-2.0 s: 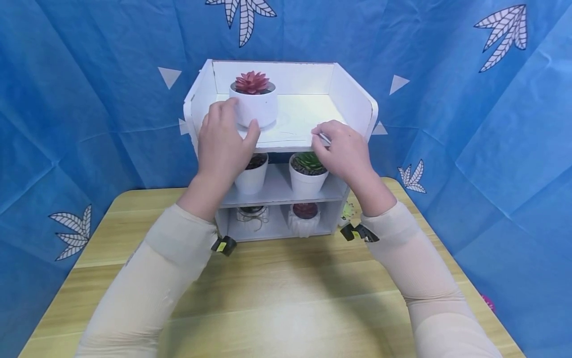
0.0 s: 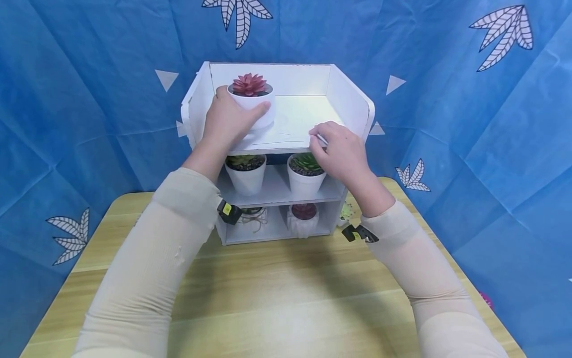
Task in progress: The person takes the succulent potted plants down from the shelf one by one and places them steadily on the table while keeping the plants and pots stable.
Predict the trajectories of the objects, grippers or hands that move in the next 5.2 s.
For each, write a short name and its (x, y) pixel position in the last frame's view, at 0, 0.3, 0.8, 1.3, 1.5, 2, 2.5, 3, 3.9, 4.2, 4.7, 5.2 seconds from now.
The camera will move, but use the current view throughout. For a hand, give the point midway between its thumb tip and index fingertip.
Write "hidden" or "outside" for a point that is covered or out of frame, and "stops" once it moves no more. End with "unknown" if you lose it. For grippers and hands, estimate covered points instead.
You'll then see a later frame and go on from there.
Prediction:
red succulent in round white pot: (250, 103) (250, 104) (250, 105) (247, 109) (247, 111) (249, 117) (250, 122) (246, 128) (231, 137) (223, 143) (210, 152) (191, 161)

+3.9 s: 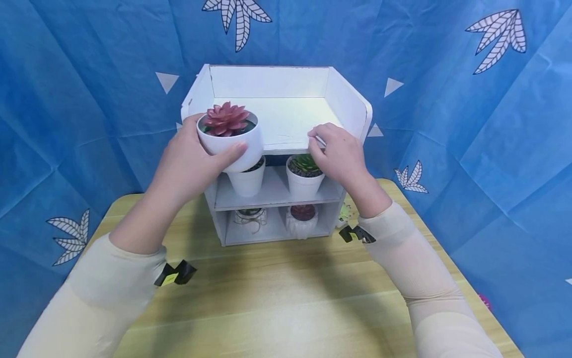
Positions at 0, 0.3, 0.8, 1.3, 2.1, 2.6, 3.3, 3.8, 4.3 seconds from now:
red succulent in round white pot: (230, 138) (222, 144) (209, 153) (191, 161) (167, 170) (164, 175) (163, 183) (170, 190) (175, 195)
left hand: (220, 128) (212, 133) (199, 143) (181, 151) (156, 161) (153, 166) (153, 177) (161, 184) (164, 189)

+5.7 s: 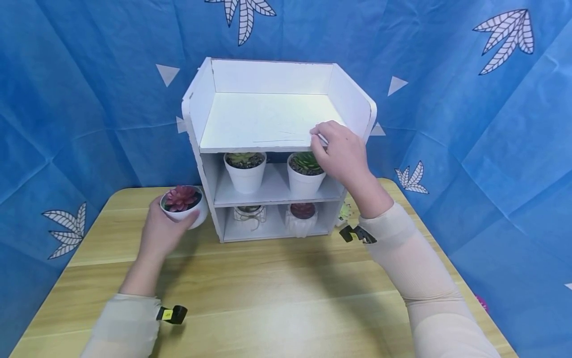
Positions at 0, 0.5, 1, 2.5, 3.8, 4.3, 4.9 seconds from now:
red succulent in round white pot: (184, 207) (188, 211) (191, 214) hidden hidden hidden (192, 224)

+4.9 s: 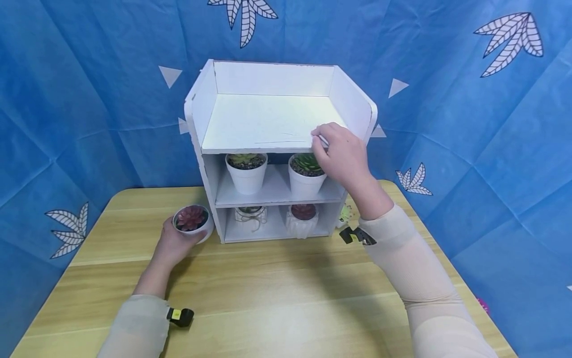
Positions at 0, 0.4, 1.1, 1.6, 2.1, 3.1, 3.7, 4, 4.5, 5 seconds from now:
left hand: (188, 223) (187, 224) (180, 220) (178, 216) (177, 209) (177, 188) (180, 169) (181, 163) (181, 152) (186, 142)

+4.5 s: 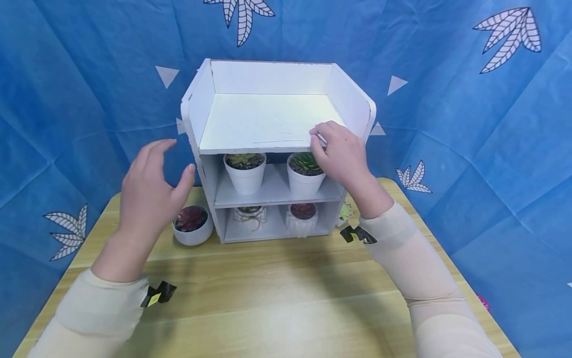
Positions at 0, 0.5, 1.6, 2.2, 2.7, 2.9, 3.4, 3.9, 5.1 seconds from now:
left hand: (178, 152) (183, 142) (234, 132) (243, 133) (245, 135) stops

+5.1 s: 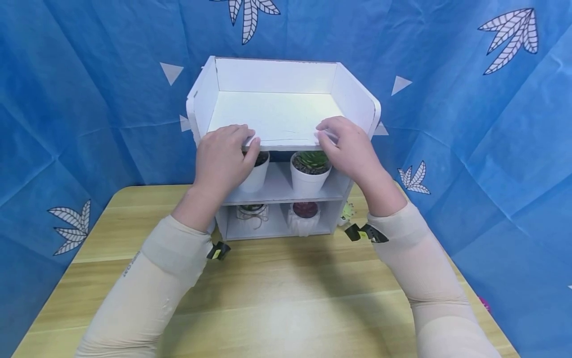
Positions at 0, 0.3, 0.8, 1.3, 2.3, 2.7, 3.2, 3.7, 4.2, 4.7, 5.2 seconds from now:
right hand: (315, 129) (318, 133) (325, 139) (325, 147) (327, 163) (325, 166) (324, 167) (321, 166) (317, 166) stops

